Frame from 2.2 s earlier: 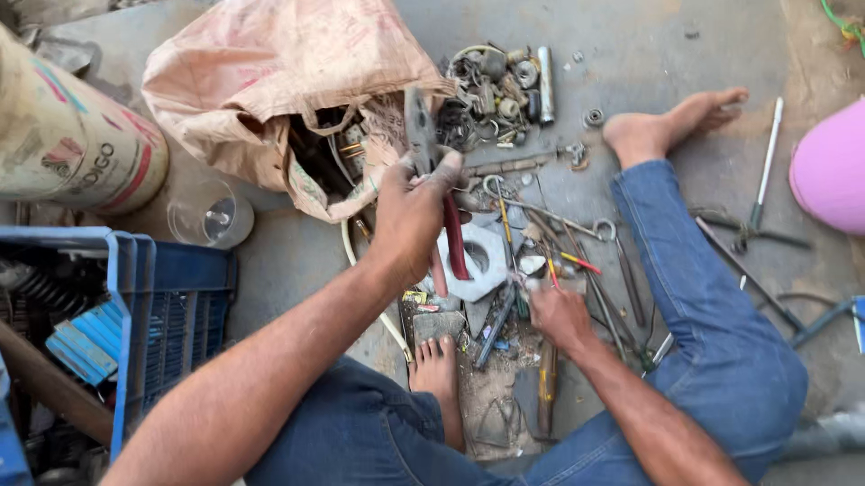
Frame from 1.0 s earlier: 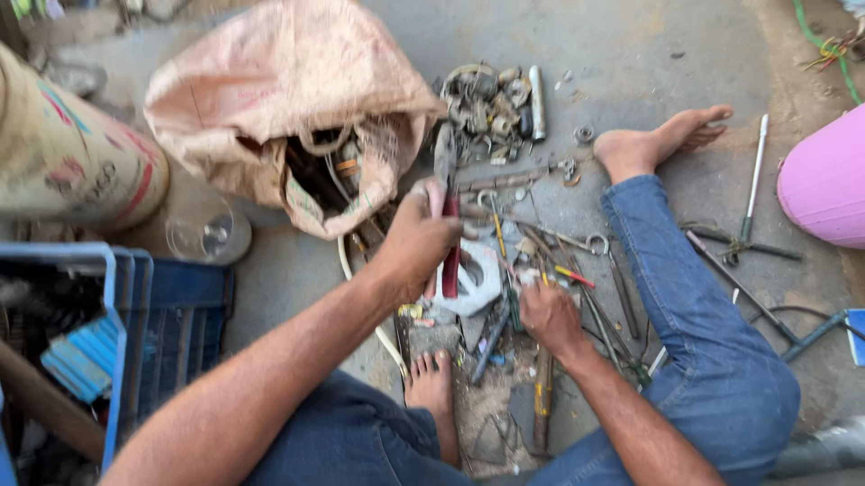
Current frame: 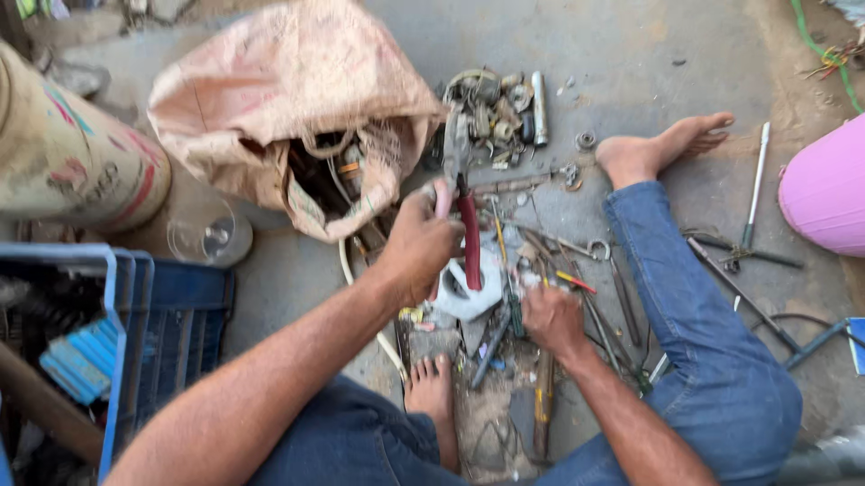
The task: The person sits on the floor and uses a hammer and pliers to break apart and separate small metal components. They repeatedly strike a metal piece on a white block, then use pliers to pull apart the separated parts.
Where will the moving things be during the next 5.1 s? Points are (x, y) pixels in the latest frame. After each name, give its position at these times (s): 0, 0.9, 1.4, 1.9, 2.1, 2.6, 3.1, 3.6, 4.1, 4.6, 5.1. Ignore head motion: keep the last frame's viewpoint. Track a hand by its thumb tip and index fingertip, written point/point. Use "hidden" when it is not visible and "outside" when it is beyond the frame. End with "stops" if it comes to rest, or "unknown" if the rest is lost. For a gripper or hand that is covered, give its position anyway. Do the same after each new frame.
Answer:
curved copper wire piece: (515, 279) (513, 260) (521, 276) (520, 247) (516, 278) (521, 257) (516, 280) (516, 280) (515, 268) (521, 281) (521, 260)
right hand: (524, 296)/(534, 299) (537, 298)/(535, 283) (538, 288)/(539, 277) (534, 287)/(534, 281) (536, 294)/(535, 286) (544, 288)/(544, 283) (527, 294)/(528, 301) (529, 301)/(532, 303) (531, 302)/(531, 294) (528, 291)/(535, 297) (536, 304)/(539, 298)

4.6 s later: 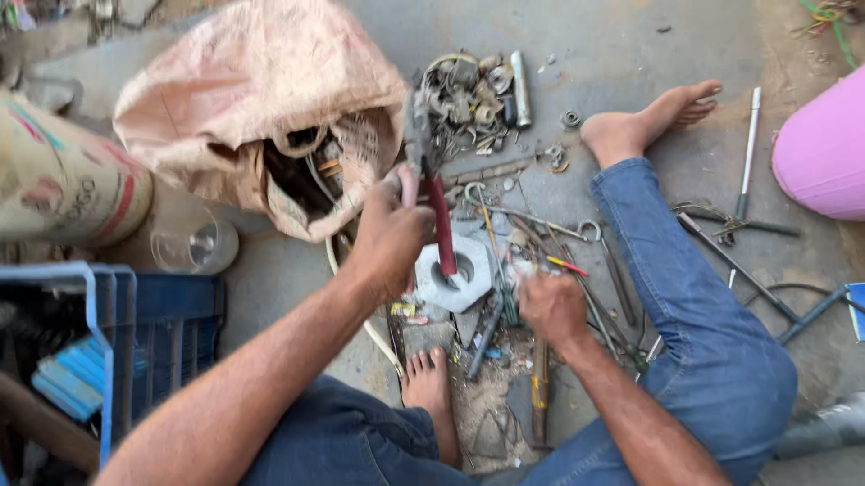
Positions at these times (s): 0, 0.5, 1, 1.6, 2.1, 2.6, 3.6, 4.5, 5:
red-handled pliers: (426, 171) (424, 169) (434, 173) (417, 177) (437, 211) (452, 216) (443, 198) (445, 199) (446, 180)
curved copper wire piece: (514, 265) (512, 243) (515, 263) (512, 268) (511, 235) (502, 258) (510, 258) (528, 241) (551, 195)
left hand: (428, 207)/(434, 177) (429, 214)/(437, 178) (434, 211)/(431, 178) (429, 215)/(429, 179) (457, 238)/(449, 198) (474, 241)/(469, 200) (463, 210)/(455, 173) (468, 209)/(463, 175) (472, 206)/(466, 178)
right hand: (521, 274)/(529, 279) (530, 287)/(532, 281) (526, 274)/(534, 276) (525, 285)/(531, 289) (525, 261)/(509, 268) (517, 270)/(494, 285) (519, 272)/(526, 267) (523, 252)/(531, 257) (545, 247)/(552, 253)

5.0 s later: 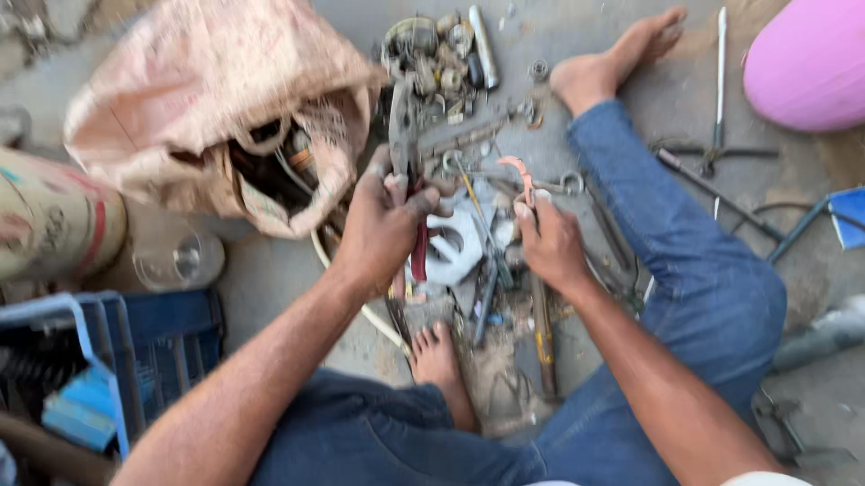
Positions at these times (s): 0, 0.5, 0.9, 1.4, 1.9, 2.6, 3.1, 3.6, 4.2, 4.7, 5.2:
red-handled pliers: (406, 175) (407, 188) (403, 174) (394, 167) (438, 217) (457, 239) (463, 242) (458, 225) (465, 223) (433, 264) (411, 232)
curved copper wire piece: (523, 175) (506, 255) (491, 267) (503, 258) (489, 263) (520, 276) (543, 256) (559, 225) (532, 251) (706, 249) outside
left hand: (435, 199)/(427, 171) (435, 194)/(422, 160) (433, 190)/(419, 160) (422, 173)/(407, 139) (450, 227)/(444, 192) (474, 269)/(476, 242) (489, 269)/(489, 237) (487, 248)/(479, 226) (495, 245)/(490, 219) (450, 256)/(445, 240) (447, 189)/(431, 179)
right hand: (523, 229)/(531, 234) (506, 280)/(507, 272) (506, 294)/(508, 292) (515, 280)/(514, 272) (516, 294)/(516, 287) (546, 287)/(535, 258) (548, 267)/(546, 256) (560, 256)/(564, 262) (550, 258)/(559, 256) (695, 281)/(691, 273) outside

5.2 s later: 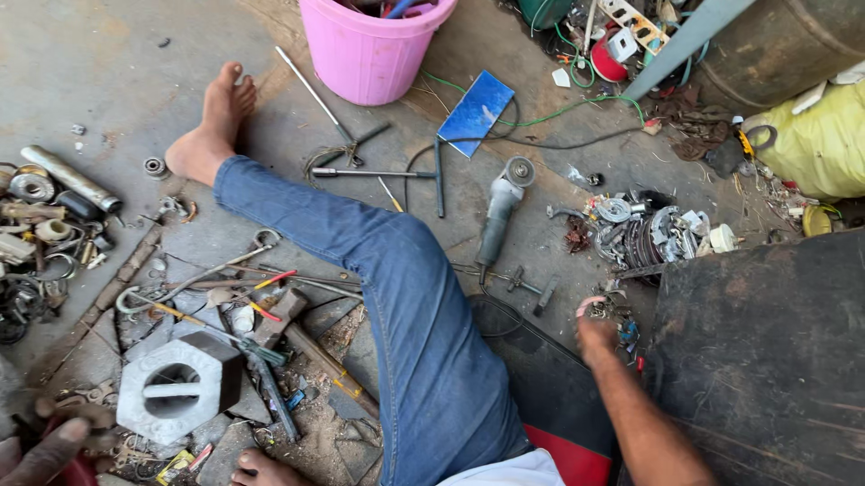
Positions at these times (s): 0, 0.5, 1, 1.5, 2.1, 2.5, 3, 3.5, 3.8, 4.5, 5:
red-handled pliers: (34, 446) (46, 439) (44, 438) (35, 448) (50, 410) (61, 435) (84, 428) (31, 435) outside outside outside
curved copper wire piece: (587, 304) (557, 306) (566, 297) (555, 295) (550, 311) (521, 267) (202, 384) (172, 386) (155, 343) (222, 358) (238, 379)
left hand: (31, 373)/(19, 371) (150, 121)/(214, 102) (170, 128)/(244, 99) (164, 143)/(232, 120) (86, 411)/(77, 400) (111, 420)/(98, 418) (157, 434)/(122, 395) (107, 427)/(71, 398) outside outside outside
right hand: (582, 312)/(588, 311) (568, 311)/(573, 309) (564, 298)/(571, 299) (554, 283)/(558, 280) (550, 304)/(556, 287) (525, 259)/(523, 242) (224, 402)/(204, 363) (214, 384)/(187, 382) (215, 354)/(206, 355) (227, 377)/(220, 368) (245, 376)/(256, 368)

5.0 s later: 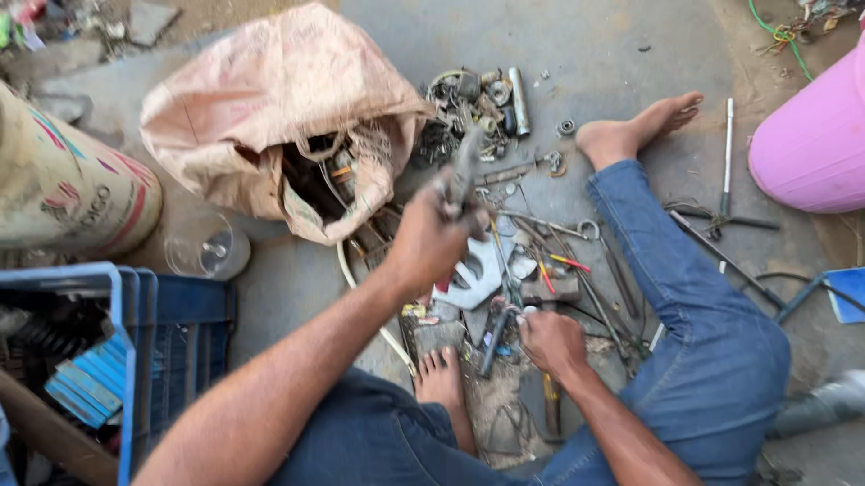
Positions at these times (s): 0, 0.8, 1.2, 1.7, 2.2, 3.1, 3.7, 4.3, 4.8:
red-handled pliers: (454, 205) (493, 269) (470, 208) (464, 220) (456, 220) (454, 185) (452, 203) (476, 185) (520, 236)
curved copper wire piece: (515, 309) (522, 273) (512, 261) (515, 284) (523, 285) (514, 273) (513, 297) (553, 274) (550, 308)
left hand: (486, 210)/(481, 183) (501, 301)/(506, 269) (501, 245)/(478, 199) (500, 224)/(479, 177) (475, 232)/(468, 203) (466, 193)/(464, 185) (479, 208)/(469, 203) (494, 230)/(489, 206) (546, 285)/(544, 245)
right hand: (521, 312)/(532, 315) (531, 290)/(538, 266) (531, 291)/(529, 282) (526, 297)/(533, 293) (524, 311)/(529, 304) (524, 304)/(529, 302) (522, 307)/(529, 309) (547, 302)/(531, 300) (556, 319)/(528, 324)

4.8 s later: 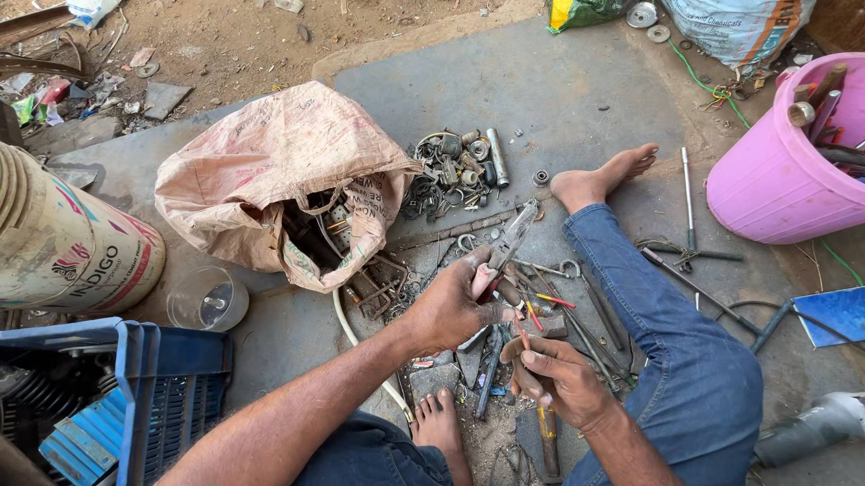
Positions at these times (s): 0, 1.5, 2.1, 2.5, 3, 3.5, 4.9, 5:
red-handled pliers: (489, 273) (458, 254) hidden hidden hidden (451, 250) (460, 237) (456, 238)
curved copper wire piece: (524, 342) outside outside outside outside outside hidden hidden
left hand: (515, 317)/(511, 280) (496, 305)/(489, 310) (584, 321)/(575, 324) (581, 319)/(572, 320) (576, 317)/(570, 318) (556, 307)/(551, 306) (455, 272)/(470, 255) (454, 268)/(467, 252)
right hand: (529, 351)/(504, 358) outside outside outside outside outside (563, 260)/(561, 256) (563, 256)/(563, 254)

